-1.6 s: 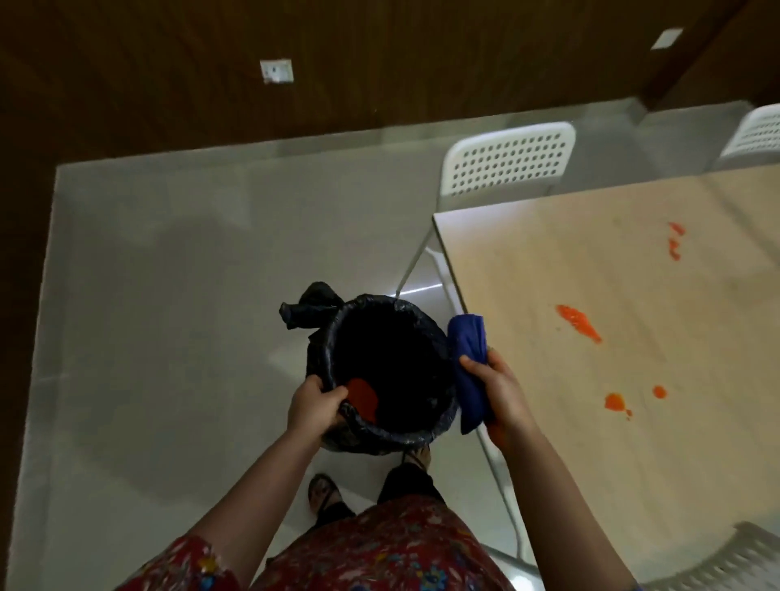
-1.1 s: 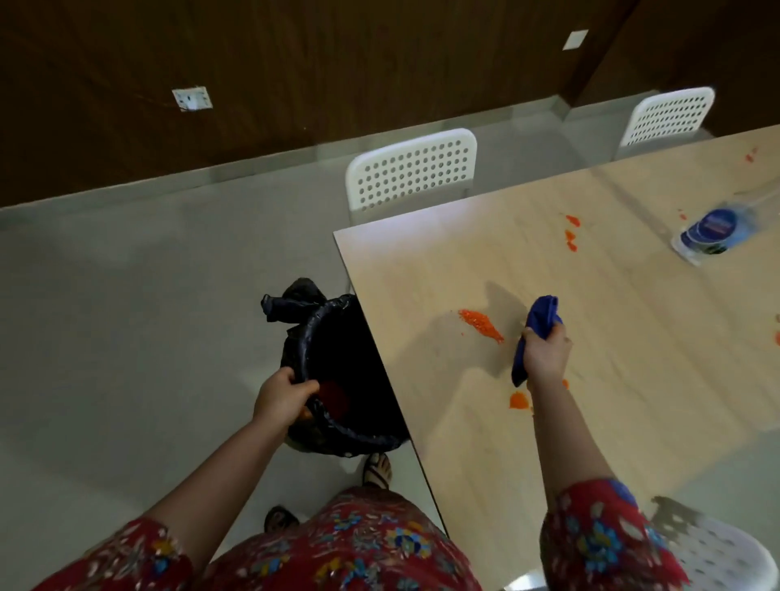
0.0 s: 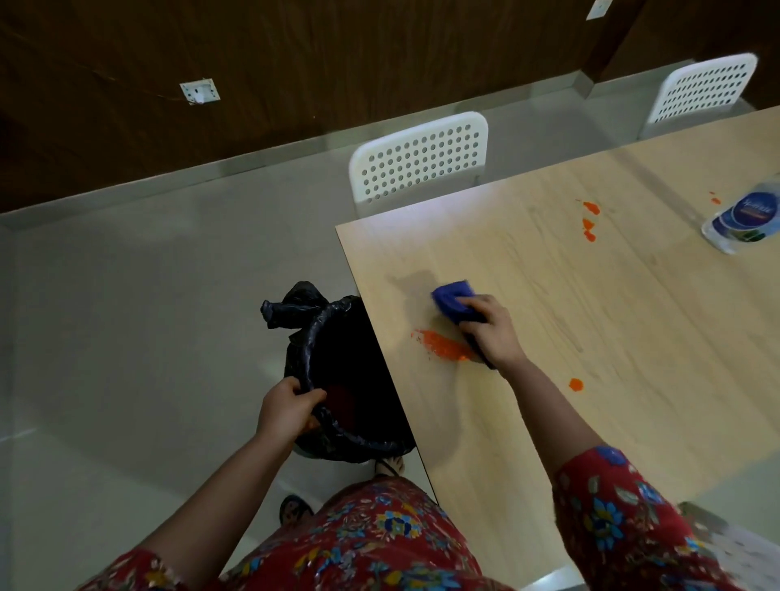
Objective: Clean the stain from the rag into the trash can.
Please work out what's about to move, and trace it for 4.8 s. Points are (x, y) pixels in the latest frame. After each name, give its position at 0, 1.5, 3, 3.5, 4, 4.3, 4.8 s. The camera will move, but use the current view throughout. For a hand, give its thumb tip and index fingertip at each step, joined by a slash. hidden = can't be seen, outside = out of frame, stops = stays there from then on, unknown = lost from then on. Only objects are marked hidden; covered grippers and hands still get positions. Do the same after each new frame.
black-lined trash can: (347, 379) (348, 391) (323, 398) (236, 427) (262, 432) (261, 440) (245, 439)
blue rag: (459, 310) (418, 338) (358, 379) (267, 417) (280, 425) stops
pile of orange crumbs: (444, 346) (385, 375) hidden hidden hidden hidden hidden
left hand: (320, 392)/(308, 400) (319, 401)/(309, 408) (286, 422)/(277, 425) (208, 471)/(202, 477) (246, 476)/(244, 474) (244, 481)/(238, 486) (250, 431)/(250, 416)
right hand: (463, 323)/(456, 301) (411, 358)/(420, 335) (358, 385)/(364, 373) (273, 411)/(276, 401) (282, 421)/(282, 412) (275, 424)/(278, 417) (279, 426)/(277, 423)

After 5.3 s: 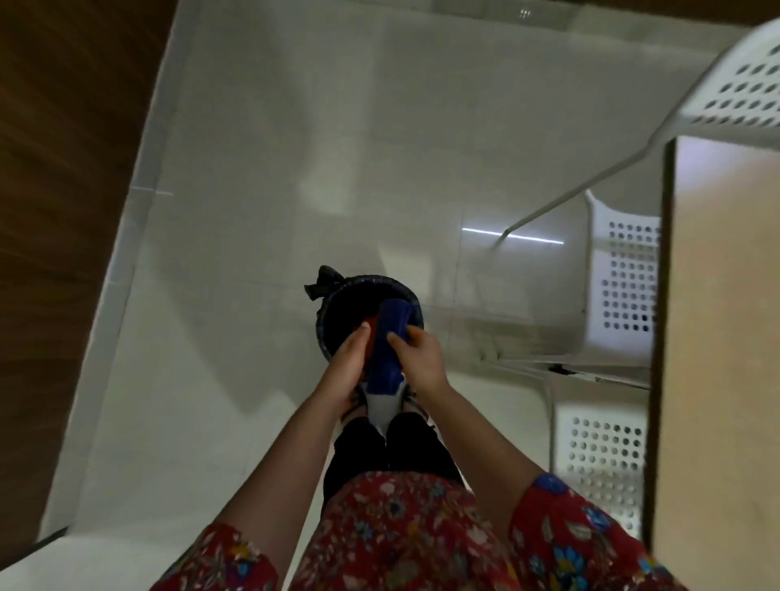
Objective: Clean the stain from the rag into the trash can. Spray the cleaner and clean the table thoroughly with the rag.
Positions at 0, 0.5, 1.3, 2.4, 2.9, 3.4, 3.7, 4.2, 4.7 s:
blue rag: (389, 346) (392, 525) outside outside outside stops
left hand: (366, 323)/(379, 323) (346, 513)/(396, 484) outside outside outside outside outside outside outside
right hand: (390, 332)/(385, 338) (419, 581)/(423, 575) outside outside outside outside outside outside outside

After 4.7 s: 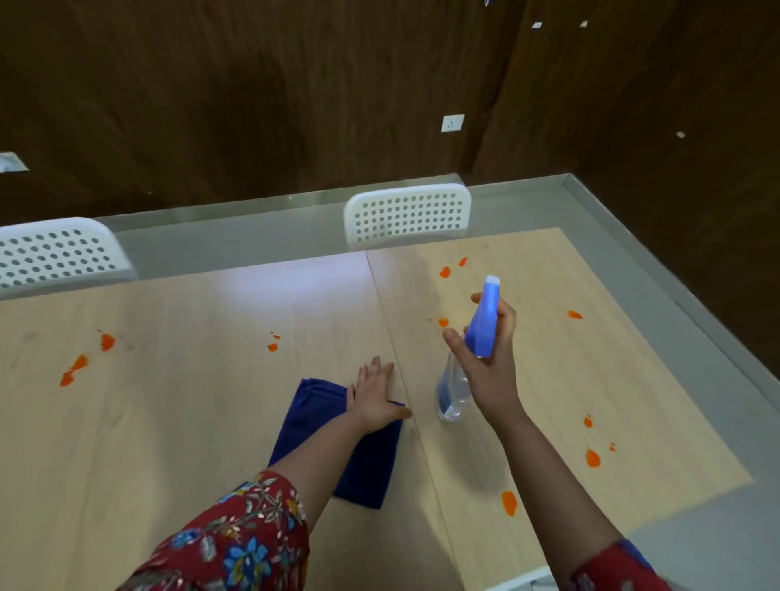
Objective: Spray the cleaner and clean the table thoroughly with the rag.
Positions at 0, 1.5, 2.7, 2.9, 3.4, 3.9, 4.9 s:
clear spray bottle with blue nozzle: (468, 356) (566, 365) (615, 485) (622, 533) outside outside (196, 463)
left hand: (410, 411)/(389, 360) (416, 439)/(392, 362) (441, 471)/(430, 382) (441, 470)/(430, 384) (442, 498)/(443, 417) (445, 499)/(443, 421) (153, 479)/(156, 458)
right hand: (446, 333)/(476, 299) (534, 273)/(537, 295) (567, 370)/(568, 388) (549, 418)/(551, 432) (632, 466)/(625, 458) (668, 498)/(671, 523) (159, 403)/(165, 412)

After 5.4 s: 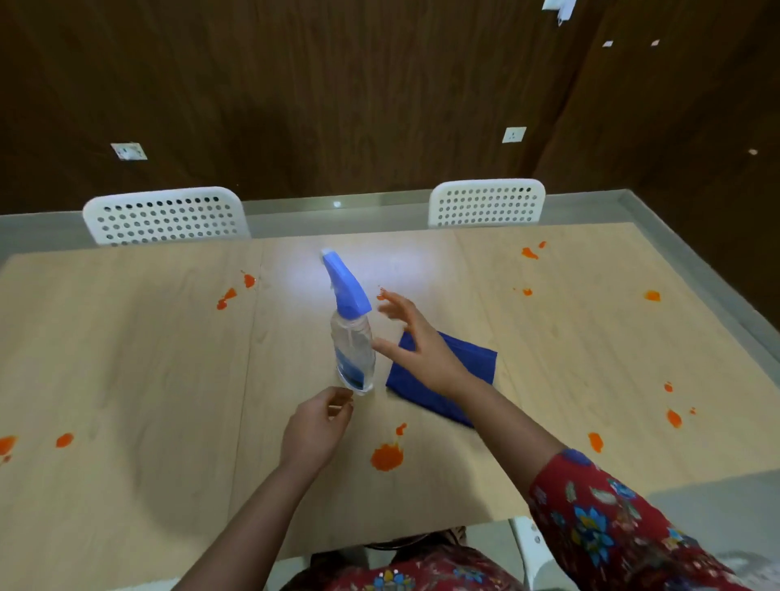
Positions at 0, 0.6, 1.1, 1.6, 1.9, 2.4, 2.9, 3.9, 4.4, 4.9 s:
blue rag: (444, 378) (492, 367) (579, 412) (629, 421) (591, 455) (598, 444) (640, 433) (645, 402) (633, 391) (710, 417)
left hand: (351, 401)/(354, 395) (432, 361)/(438, 342) (500, 394)/(489, 354) (521, 443)/(497, 367) (519, 454)/(497, 369) (519, 450)/(497, 366) (520, 403)/(501, 343) (560, 403)/(533, 339) (572, 375)/(541, 325) (594, 366)/(570, 319)
right hand: (370, 344)/(380, 299) (507, 347)/(505, 355) (574, 381)/(570, 380) (601, 394)/(606, 374) (553, 442)/(551, 408) (562, 435)/(554, 403) (602, 416)/(599, 390) (614, 401)/(599, 372) (604, 388)/(593, 359) (675, 394)/(685, 376)

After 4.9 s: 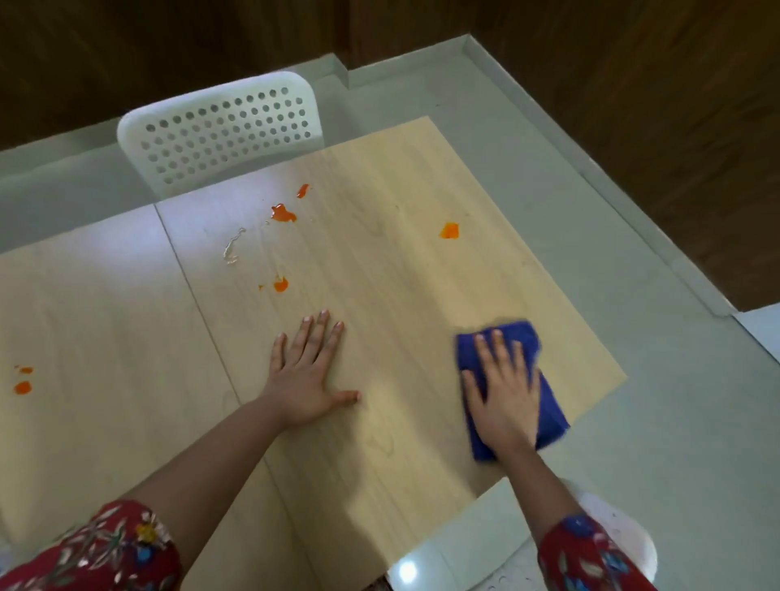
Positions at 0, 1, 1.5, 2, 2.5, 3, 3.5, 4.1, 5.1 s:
blue rag: (508, 389) (501, 306) (481, 250) (460, 225) (441, 248) (387, 300) (362, 294) (334, 243) (277, 201)
left hand: (361, 393)/(338, 317) (365, 393)/(339, 317) (338, 360)/(328, 313) (222, 325)/(212, 287) (219, 325)/(212, 288) (199, 325)/(192, 284) (176, 325)/(163, 287) (172, 289)/(155, 260) (215, 237)/(208, 213)
right hand: (471, 373)/(485, 340) (474, 279)/(496, 257) (461, 233)/(479, 215) (431, 212)/(444, 189) (404, 238)/(413, 212) (347, 291)/(358, 261) (324, 285)/(333, 253) (297, 234)/(306, 206) (245, 193)/(243, 169)

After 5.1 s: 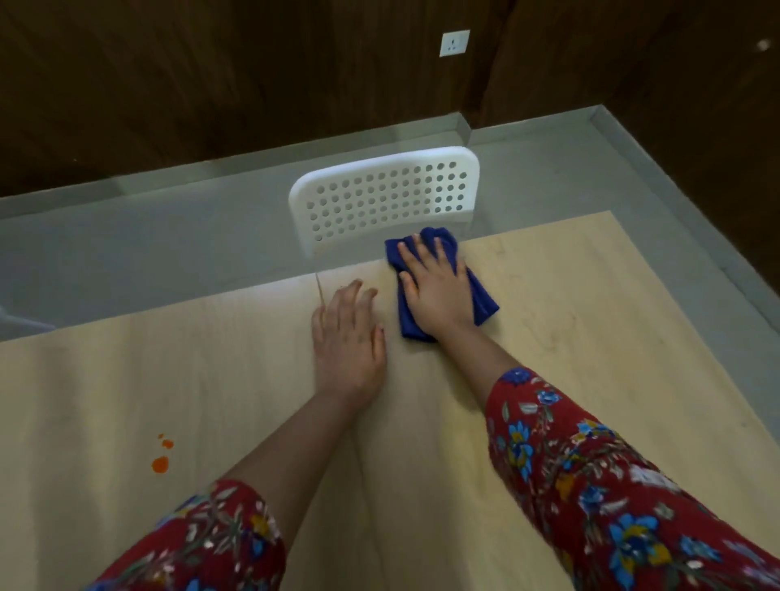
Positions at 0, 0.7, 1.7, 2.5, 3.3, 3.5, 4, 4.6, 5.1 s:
blue rag: (436, 285) (644, 316) (585, 275) (535, 289) (572, 306) (620, 302) (600, 280) (597, 247) (687, 384)
left hand: (378, 325)/(371, 293) (432, 318)/(424, 278) (433, 318)/(426, 277) (431, 317)/(423, 277) (432, 317)/(423, 277) (432, 317)/(423, 276) (431, 316)/(423, 276) (432, 316)/(424, 275) (438, 331)/(433, 289)
right hand: (406, 273)/(406, 245) (623, 286)/(652, 274) (553, 250)/(572, 230) (555, 267)/(572, 243) (532, 291)/(542, 261) (594, 285)/(601, 259) (563, 264)/(572, 239) (568, 228)/(583, 209) (659, 355)/(686, 338)

